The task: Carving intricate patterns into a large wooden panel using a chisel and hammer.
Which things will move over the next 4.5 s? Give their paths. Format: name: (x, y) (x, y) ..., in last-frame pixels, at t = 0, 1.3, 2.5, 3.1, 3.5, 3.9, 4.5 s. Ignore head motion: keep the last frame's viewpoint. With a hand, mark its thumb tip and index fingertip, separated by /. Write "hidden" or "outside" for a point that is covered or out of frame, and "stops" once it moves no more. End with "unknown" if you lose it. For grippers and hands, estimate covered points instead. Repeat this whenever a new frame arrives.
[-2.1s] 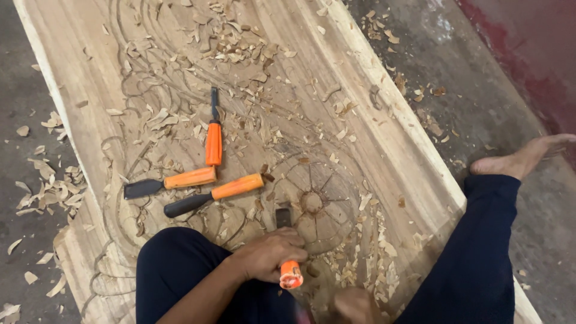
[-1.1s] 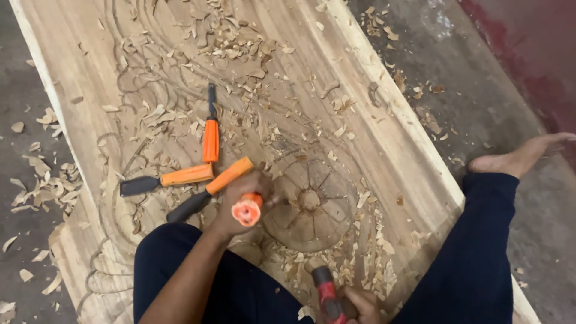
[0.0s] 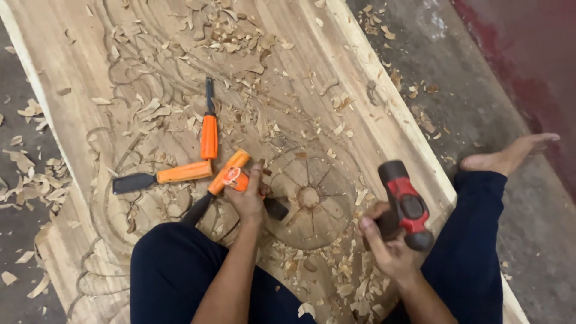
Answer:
wide chisel with battered orange handle: (254, 192) (272, 199) (274, 192) (296, 210) (277, 186) (284, 184) (292, 196)
red ball-peen hammer with wooden handle: (399, 212) (293, 180) (294, 148) (310, 183) (335, 178) (309, 162) (328, 180)
left hand: (257, 166)/(250, 175) (280, 185)/(272, 181) (286, 173)/(277, 177) (308, 200)/(301, 192) (289, 172)/(280, 175) (301, 177)/(295, 172) (310, 192)/(308, 192)
right hand: (365, 221)/(370, 218) (300, 178)/(293, 166) (309, 157)/(297, 147) (337, 191)/(320, 171) (358, 199)/(347, 179) (333, 175)/(319, 157) (352, 191)/(341, 180)

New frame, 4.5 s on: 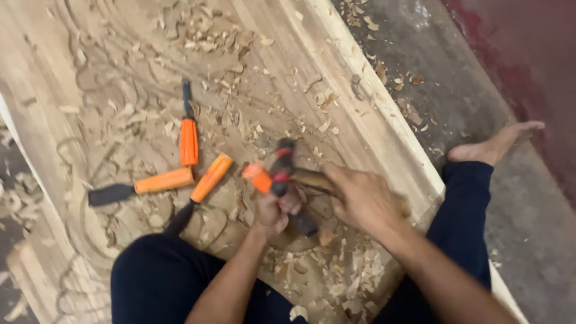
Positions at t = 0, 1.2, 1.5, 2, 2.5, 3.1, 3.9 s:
wide chisel with battered orange handle: (277, 197) (289, 205) (263, 224) (258, 214) hidden hidden (243, 229)
red ball-peen hammer with wooden handle: (313, 179) (348, 205) (348, 202) (383, 222) (254, 210) (245, 222) (302, 222)
left hand: (296, 192)/(293, 192) (306, 205)/(299, 193) (255, 209)/(243, 211) (250, 199)/(241, 204) (252, 201)/(239, 194) (266, 201)/(261, 196) (255, 220)/(251, 208)
right hand: (338, 190)/(326, 179) (346, 234)/(361, 208) (343, 223)/(355, 213) (355, 234)/(360, 231) (255, 207)/(253, 199) (285, 216)/(266, 201) (335, 226)/(319, 214)

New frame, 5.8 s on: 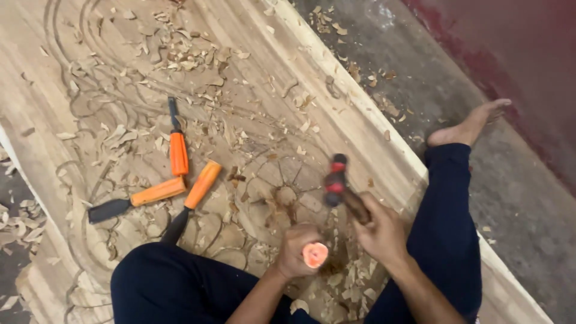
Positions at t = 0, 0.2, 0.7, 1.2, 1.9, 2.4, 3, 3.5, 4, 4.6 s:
wide chisel with battered orange handle: (309, 249) (261, 200) (345, 230) (340, 218) (335, 226) (332, 253) (339, 225) (335, 220) (330, 235) (338, 219)
red ball-peen hammer with wooden handle: (351, 200) (382, 213) (465, 259) (496, 275) (405, 252) (411, 267) (434, 272) (412, 250) (409, 257) (454, 266)
left hand: (315, 239)/(306, 236) (292, 207)/(283, 196) (371, 238)/(373, 220) (364, 221)/(364, 209) (356, 229)/(357, 217) (365, 254)/(352, 246) (363, 239)/(369, 217) (357, 225)/(359, 208) (365, 237)/(351, 231) (355, 225)/(359, 210)
right hand: (351, 221)/(350, 208) (365, 234)/(371, 224) (467, 261)/(449, 248) (503, 270)/(472, 260) (401, 266)/(398, 271) (399, 278)/(392, 271) (429, 283)/(416, 276) (418, 266)/(410, 264) (396, 266)/(391, 267) (440, 275)/(431, 263)

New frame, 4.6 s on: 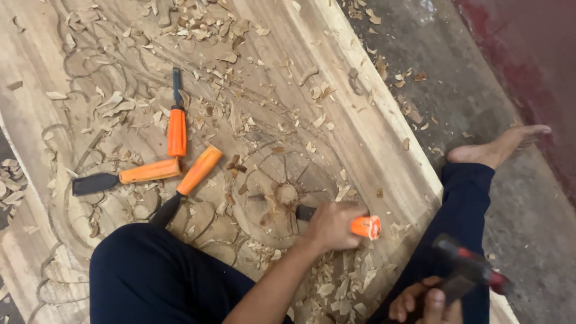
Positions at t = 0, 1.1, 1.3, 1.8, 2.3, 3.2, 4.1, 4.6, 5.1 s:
wide chisel with battered orange handle: (338, 221) (341, 261) (340, 286) (334, 258) (344, 227) (333, 212) (272, 187) (273, 217) (298, 252)
red ball-peen hammer with wooden handle: (454, 288) (432, 263) (450, 272) (434, 269) (448, 278) (419, 254) (361, 251) (362, 247) (371, 253)
left hand: (356, 229)/(363, 215) (370, 281)/(371, 259) (361, 314)/(377, 295) (353, 282)/(364, 262) (360, 247)/(364, 234) (350, 222)/(356, 209) (276, 187)/(270, 165) (268, 214)/(254, 210) (294, 273)/(306, 269)
right hand: (437, 294)/(429, 280) (423, 265)/(414, 259) (447, 272)/(434, 264) (428, 272)/(417, 265) (439, 280)/(427, 270) (408, 263)/(405, 261) (348, 249)/(349, 252) (348, 248)/(349, 246) (355, 262)/(360, 254)

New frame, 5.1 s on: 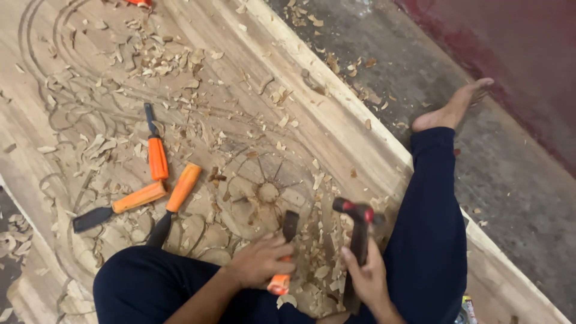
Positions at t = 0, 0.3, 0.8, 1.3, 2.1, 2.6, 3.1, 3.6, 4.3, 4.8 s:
wide chisel with battered orange handle: (285, 252) (283, 251) (283, 252) (282, 252) (254, 222) (281, 252) (280, 250) (282, 248) (272, 243) (273, 248)
red ball-peen hammer with wooden handle: (358, 241) (334, 300) (339, 303) (342, 300) (304, 318) (302, 317) (312, 312) (339, 298) (303, 321) (334, 292)
left hand: (285, 273)/(295, 266) (285, 285)/(284, 273) (282, 287)/(284, 276) (283, 288)/(284, 274) (279, 236)/(272, 231) (284, 282)/(286, 271) (286, 279)/(286, 266) (288, 273)/(285, 263) (286, 263)/(275, 258) (279, 272)/(279, 263)
right hand: (344, 252)/(348, 244) (329, 299)/(331, 279) outside (308, 322)/(319, 301) (318, 317)/(321, 309) (316, 322)/(320, 315) (312, 320)/(324, 304) outside/(332, 312) outside/(317, 317) outside/(322, 322)

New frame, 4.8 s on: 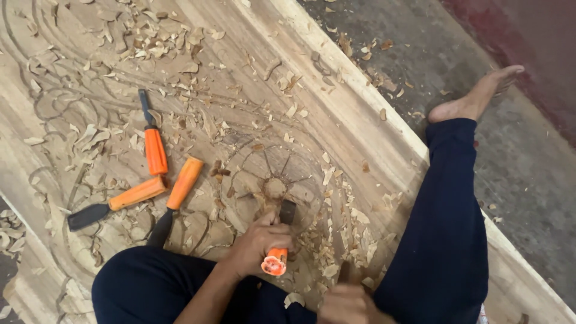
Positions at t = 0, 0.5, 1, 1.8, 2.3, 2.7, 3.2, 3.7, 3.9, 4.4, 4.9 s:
wide chisel with battered orange handle: (281, 238) (284, 234) (200, 180) (251, 195) (266, 190) (316, 160) (343, 159) (340, 151) (343, 152) (300, 159) (335, 156)
red ball-peen hammer with wooden handle: (345, 283) (310, 290) (342, 225) (341, 197) (341, 197) (350, 192) (497, 196) (451, 137) (454, 145) (398, 203) (515, 175)
left hand: (287, 262)/(288, 253) (290, 257)/(289, 245) (228, 164)/(213, 168) (274, 186)/(261, 189) (285, 196)/(275, 174) (344, 149)/(336, 145) (366, 162)/(362, 154) (357, 152)/(357, 142) (357, 156)/(358, 145) (327, 154)/(318, 155) (352, 160)/(352, 150)
right hand: (325, 314)/(330, 310) (317, 305)/(322, 286) (340, 231)/(351, 218) (302, 208)/(303, 201) (328, 251)/(326, 232) (351, 214)/(358, 195) (447, 194)/(462, 194) (423, 158)/(430, 150) (419, 162)/(427, 153) (379, 214)/(384, 213) (440, 173)/(454, 174)

